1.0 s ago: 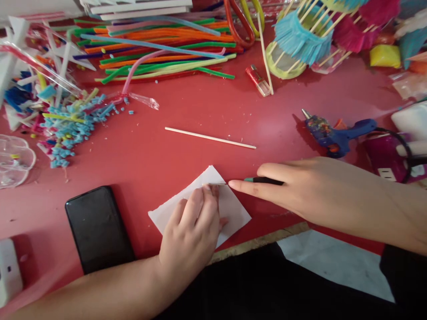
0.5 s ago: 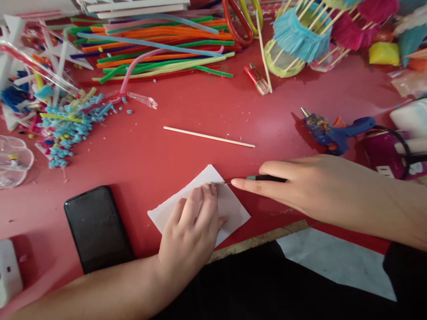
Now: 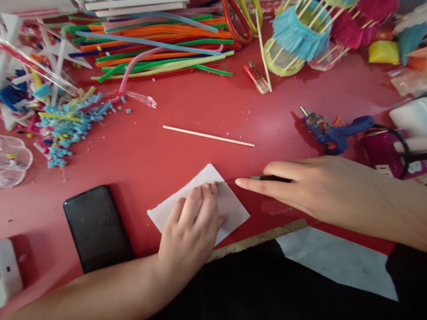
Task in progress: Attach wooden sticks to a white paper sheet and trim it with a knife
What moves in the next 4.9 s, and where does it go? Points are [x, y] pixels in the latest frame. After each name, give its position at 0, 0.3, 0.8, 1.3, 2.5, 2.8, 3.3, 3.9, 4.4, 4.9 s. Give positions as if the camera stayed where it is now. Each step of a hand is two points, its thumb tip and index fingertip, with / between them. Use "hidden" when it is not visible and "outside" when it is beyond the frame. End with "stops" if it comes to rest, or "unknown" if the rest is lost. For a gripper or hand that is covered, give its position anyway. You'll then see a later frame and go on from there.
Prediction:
white paper sheet: [200, 212] [200, 212] [200, 212] [200, 212] [200, 212] [200, 212] [200, 212] [197, 195] [198, 168] [185, 122]
black and teal utility knife: [268, 178] [272, 178] [274, 179] [277, 179] [290, 163] [295, 157] [271, 106] [268, 122] [294, 147] [294, 147]
short wooden stick: hidden [216, 183] [216, 183] [216, 183] [216, 182] [195, 166] [163, 140] [154, 135] stops
left hand: [220, 212]/[216, 188] [221, 213]/[215, 189] [221, 212]/[216, 188] [220, 212]/[214, 191] [219, 211]/[215, 187] [194, 199]/[203, 194] [159, 148]/[161, 141] [189, 183]/[181, 179] [168, 152]/[168, 140] [145, 145]/[145, 127]

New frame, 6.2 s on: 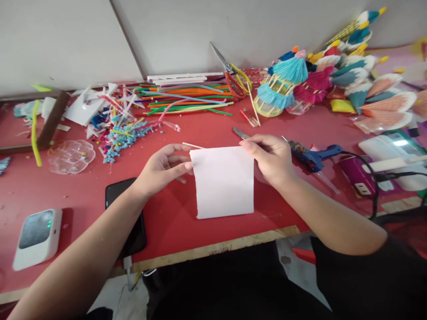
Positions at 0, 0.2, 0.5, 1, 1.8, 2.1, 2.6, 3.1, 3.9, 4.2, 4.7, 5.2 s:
white paper sheet: [224, 182] [224, 184] [217, 168] [219, 175] [217, 205] [217, 205] [217, 205] [212, 203] [214, 205] [214, 205] [214, 205] [215, 211]
long wooden stick: [208, 149] [208, 149] hidden hidden [211, 149] [211, 148] [213, 147] [213, 147] [213, 147] [215, 145] [205, 153] [212, 176]
short wooden stick: [177, 147] [177, 147] [177, 147] [177, 147] [177, 147] [177, 147] [188, 161] [198, 165] [213, 176] [218, 160] stops
left hand: [194, 166]/[191, 151] [196, 169]/[194, 150] [189, 160]/[185, 143] [189, 161]/[188, 146] [173, 158]/[172, 157] [172, 156]/[170, 149] [180, 162]/[181, 164] [192, 167]/[194, 168] [208, 182]/[206, 176] [213, 190]/[205, 180] [210, 196]/[204, 188] [218, 222]/[218, 199]
right hand: [241, 144]/[240, 145] [240, 145]/[238, 146] [241, 146]/[237, 135] [237, 152]/[235, 138] [237, 153]/[230, 154] [240, 150]/[233, 151] [228, 164]/[225, 160] [222, 183]/[227, 175] [223, 175]/[223, 179] [234, 156]/[228, 155] [235, 158]/[227, 157] [238, 187]/[229, 186]

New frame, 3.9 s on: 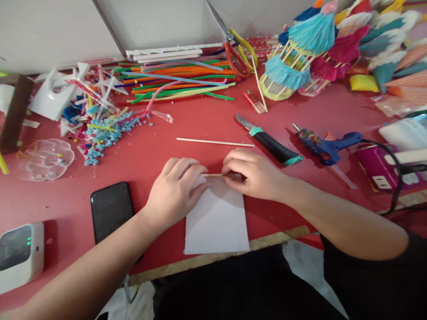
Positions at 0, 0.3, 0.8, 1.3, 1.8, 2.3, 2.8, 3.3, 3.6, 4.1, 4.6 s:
long wooden stick: [216, 142] [215, 141] [204, 153] [214, 181] [214, 175] [216, 175] [216, 177] [217, 180] [218, 183] [218, 181] [217, 178]
short wooden stick: [213, 175] [219, 156] stops
left hand: [208, 184]/[206, 176] [214, 193]/[204, 181] [211, 200]/[203, 191] [222, 228]/[220, 202] [228, 227]/[217, 204] [229, 229]/[215, 200] [222, 223]/[210, 205] [197, 190]/[193, 182] [197, 191]/[193, 184] [223, 221]/[222, 201] [227, 220]/[224, 200]
right hand: [225, 174]/[225, 179] [237, 151]/[230, 150] [239, 155]/[230, 154] [242, 189]/[233, 188] [244, 190]/[234, 186] [246, 189]/[234, 187] [245, 191]/[235, 191] stops

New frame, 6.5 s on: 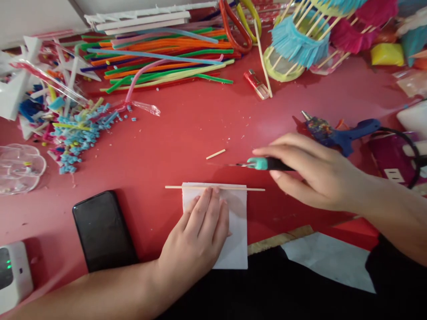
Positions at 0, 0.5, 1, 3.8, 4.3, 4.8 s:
black and teal utility knife: [274, 164] [271, 174] [268, 183] hidden hidden [266, 185]
left hand: [226, 227]/[224, 203] [222, 226]/[224, 204] [233, 238]/[225, 205] [238, 243]/[220, 215] [236, 240]/[220, 215] [235, 240]/[221, 214]

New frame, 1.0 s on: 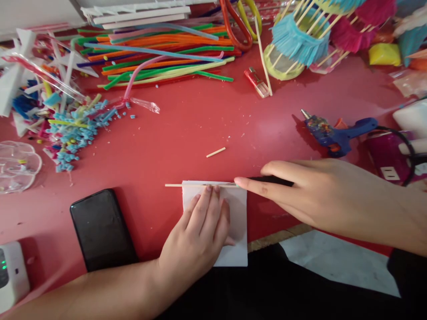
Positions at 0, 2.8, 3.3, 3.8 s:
left hand: [233, 236]/[225, 202] [238, 241]/[220, 213] stops

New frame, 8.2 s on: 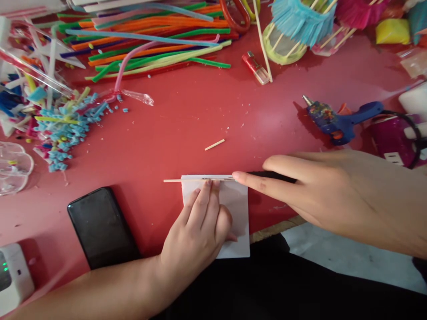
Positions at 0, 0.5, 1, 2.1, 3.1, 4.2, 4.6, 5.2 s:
white paper sheet: [216, 216] [216, 216] [216, 216] [216, 216] [193, 199] stops
black and teal utility knife: hidden [267, 175] hidden [267, 95] [268, 170] [259, 193] stops
long wooden stick: [215, 180] [215, 180] [215, 180] [189, 154] [176, 133] stops
left hand: [238, 231]/[220, 206] [238, 229]/[220, 206] [238, 231]/[221, 210] [169, 155]/[178, 153] [208, 233]/[216, 231] [225, 230]/[215, 187] [226, 230]/[214, 187] [224, 224]/[215, 186]

